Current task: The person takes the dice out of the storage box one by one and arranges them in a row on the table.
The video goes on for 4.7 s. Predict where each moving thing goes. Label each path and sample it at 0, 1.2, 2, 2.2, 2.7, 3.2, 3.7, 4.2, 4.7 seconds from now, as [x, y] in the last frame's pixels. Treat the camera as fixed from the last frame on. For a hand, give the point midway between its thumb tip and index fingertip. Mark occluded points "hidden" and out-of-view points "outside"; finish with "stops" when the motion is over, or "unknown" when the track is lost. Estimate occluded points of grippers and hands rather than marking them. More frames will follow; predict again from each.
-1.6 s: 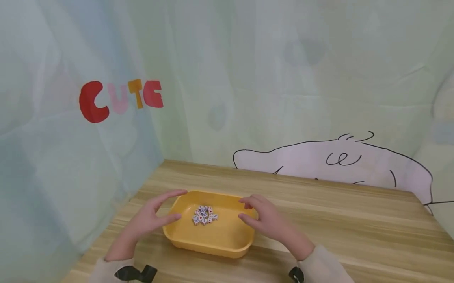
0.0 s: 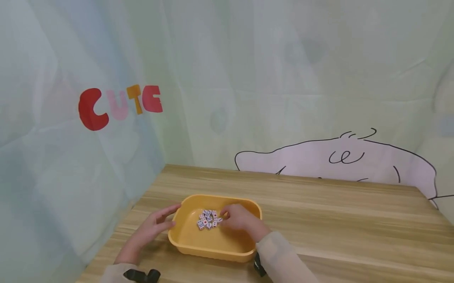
small white die: [219, 221] [222, 214] [255, 202] [267, 204] [278, 213] [275, 223] [272, 227] [271, 224] [271, 224]
right hand: [213, 220] [214, 215] [246, 203] [257, 205] [268, 214] [266, 224] [263, 227] [262, 224] [261, 217]

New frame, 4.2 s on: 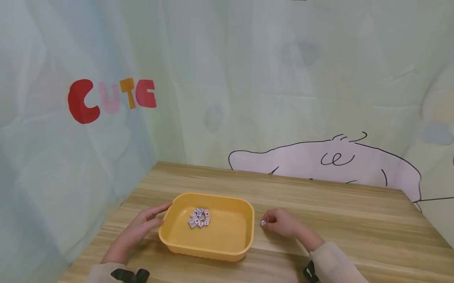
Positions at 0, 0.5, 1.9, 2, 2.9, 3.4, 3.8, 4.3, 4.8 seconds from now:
small white die: [206, 223] [206, 223] [206, 223] [206, 223] [207, 224] [208, 225] [209, 226] [210, 221] [226, 209]
right hand: [254, 223] [253, 216] [198, 221] [198, 221] [199, 224] [201, 226] [202, 228] [202, 223] [218, 211]

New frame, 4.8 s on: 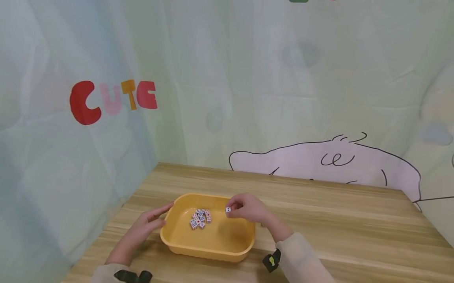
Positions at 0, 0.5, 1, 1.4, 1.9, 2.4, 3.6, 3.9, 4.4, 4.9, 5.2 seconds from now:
small white die: [228, 210] [253, 207] [268, 212] [271, 217] [272, 221] [271, 223] stops
right hand: [219, 211] [243, 209] [258, 213] [261, 218] [262, 223] [262, 226] [244, 205] [229, 208] [209, 215] [200, 221] [194, 222]

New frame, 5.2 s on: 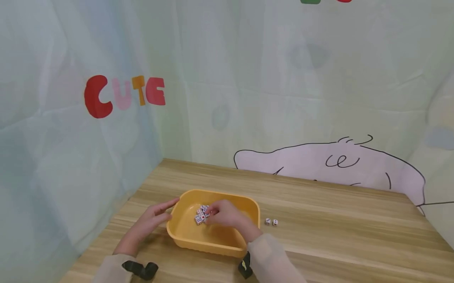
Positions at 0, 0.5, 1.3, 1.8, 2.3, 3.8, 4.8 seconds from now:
small white die: [206, 221] [206, 220] [206, 220] [206, 217] [214, 209] [281, 217] [283, 222]
right hand: [199, 218] [199, 220] [200, 222] [199, 219] [206, 211] [271, 217] [274, 224]

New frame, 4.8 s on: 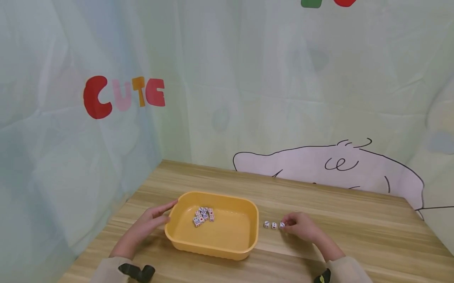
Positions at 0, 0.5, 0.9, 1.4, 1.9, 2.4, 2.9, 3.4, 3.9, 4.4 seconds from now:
right hand: [272, 227] [272, 229] [273, 222] [251, 209] [230, 207] [214, 211] [208, 214] [206, 215] stops

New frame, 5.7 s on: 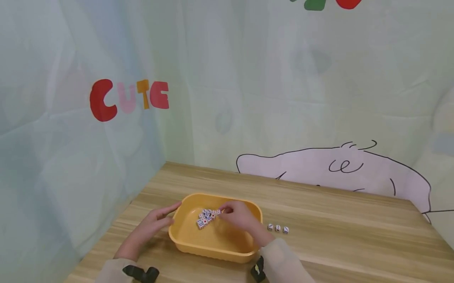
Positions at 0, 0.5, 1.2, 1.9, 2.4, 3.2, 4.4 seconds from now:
small white die: [218, 212] [229, 209] [270, 210] [292, 225] [293, 229] stops
right hand: [211, 213] [221, 209] [262, 210] [283, 226] [283, 230] [283, 232] [264, 213]

